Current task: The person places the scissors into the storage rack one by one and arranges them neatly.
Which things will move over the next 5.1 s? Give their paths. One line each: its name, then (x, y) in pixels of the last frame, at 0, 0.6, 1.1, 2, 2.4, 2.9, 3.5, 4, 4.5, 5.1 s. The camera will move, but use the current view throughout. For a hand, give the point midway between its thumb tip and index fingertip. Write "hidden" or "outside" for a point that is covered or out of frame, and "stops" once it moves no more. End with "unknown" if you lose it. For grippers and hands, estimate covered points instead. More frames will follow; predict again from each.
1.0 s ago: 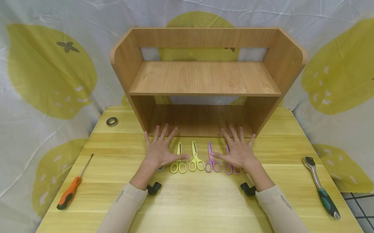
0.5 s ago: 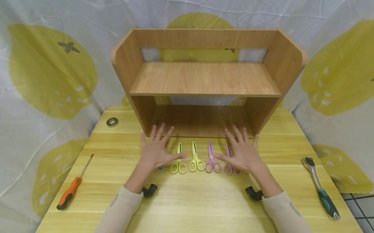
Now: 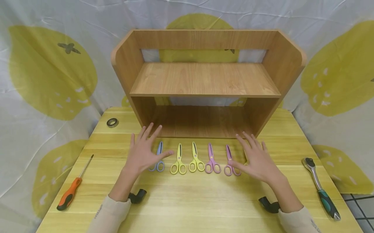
yellow scissors: hidden (249, 161) (249, 161) (249, 161) (249, 160) (248, 159) (241, 149) (224, 118) (193, 83) (162, 76)
left hand: (163, 139) (142, 129) (137, 124) stops
right hand: (229, 148) (241, 156) (246, 164) (249, 169) (249, 167) (250, 164) (246, 157) (229, 127) (194, 90) (161, 79)

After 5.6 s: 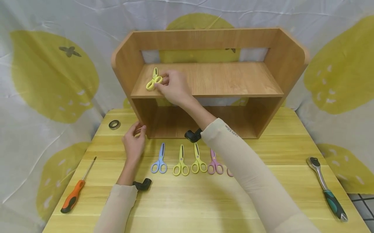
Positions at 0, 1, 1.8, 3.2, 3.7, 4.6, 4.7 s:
pink scissors: (230, 172) (230, 172) (230, 172) (230, 172) (230, 172) (234, 165) (234, 165)
right hand: (152, 81) (161, 86) (217, 126) (236, 167) (233, 170) stops

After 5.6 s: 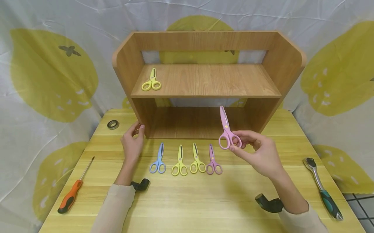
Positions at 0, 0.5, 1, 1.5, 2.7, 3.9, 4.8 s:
pink scissors: (228, 133) (203, 86) (183, 74) (173, 78) stops
right hand: (229, 142) (202, 96) (179, 81) (169, 83) (185, 87) (216, 157) (212, 166)

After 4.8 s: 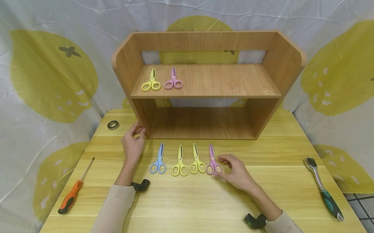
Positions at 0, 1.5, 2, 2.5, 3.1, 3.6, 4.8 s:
pink scissors: (213, 162) (217, 160) (218, 158) (218, 144) (217, 101) (207, 76) (194, 80)
right hand: (212, 166) (215, 165) (217, 161) (218, 151) (217, 109) (204, 81) (190, 85)

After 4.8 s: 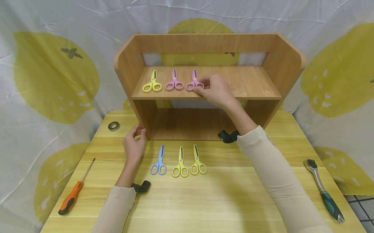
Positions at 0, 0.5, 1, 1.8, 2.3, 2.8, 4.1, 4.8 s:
yellow scissors: (198, 162) (198, 162) (198, 162) (198, 162) (198, 162) (198, 162) (200, 160) (201, 152)
right hand: (191, 86) (197, 87) (209, 110) (205, 152) (201, 161) (196, 168) (198, 166) (201, 159)

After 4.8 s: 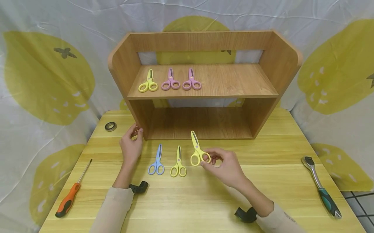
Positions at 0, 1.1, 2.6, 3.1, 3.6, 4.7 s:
yellow scissors: (198, 152) (219, 77) (211, 80) stops
right hand: (198, 159) (218, 83) (215, 82) (222, 98) (201, 135) (179, 166)

